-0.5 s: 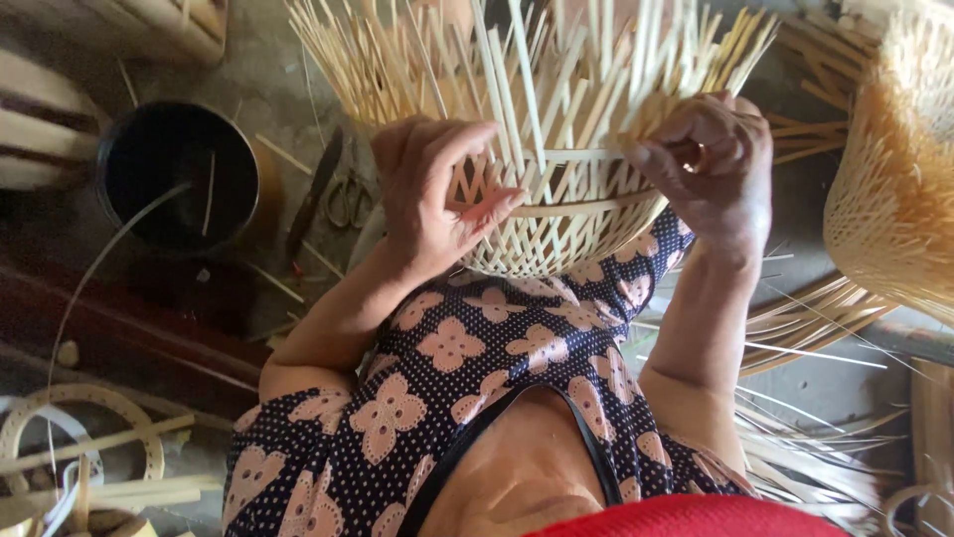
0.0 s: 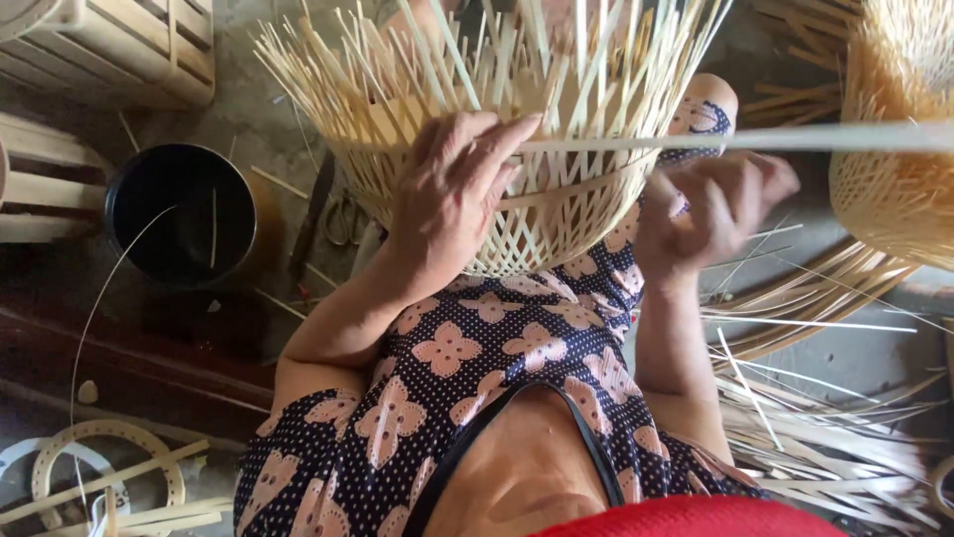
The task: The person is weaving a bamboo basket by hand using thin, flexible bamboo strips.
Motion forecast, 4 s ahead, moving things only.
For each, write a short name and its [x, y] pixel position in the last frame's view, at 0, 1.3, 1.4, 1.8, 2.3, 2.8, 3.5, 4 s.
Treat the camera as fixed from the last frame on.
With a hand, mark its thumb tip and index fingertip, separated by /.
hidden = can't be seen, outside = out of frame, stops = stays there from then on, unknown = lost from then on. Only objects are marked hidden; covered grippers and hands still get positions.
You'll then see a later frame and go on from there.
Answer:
long thin bamboo weaving strip: [671, 142] [688, 195] [687, 197] [681, 185] [677, 210] [668, 222] [664, 141] [645, 108]
left hand: [513, 160]/[521, 116] [512, 157]/[517, 150] [514, 158]/[520, 147] [512, 159]/[515, 148] [519, 162]/[511, 150] [521, 157]/[507, 155] [504, 148]/[497, 132] [507, 144]/[499, 122]
right hand: [668, 185]/[665, 195] [561, 117]/[571, 93] [546, 134]/[566, 96] [559, 144]/[571, 113] [537, 146]/[563, 115] [520, 148]/[524, 127] [514, 163]/[541, 139] [633, 96]/[663, 80]

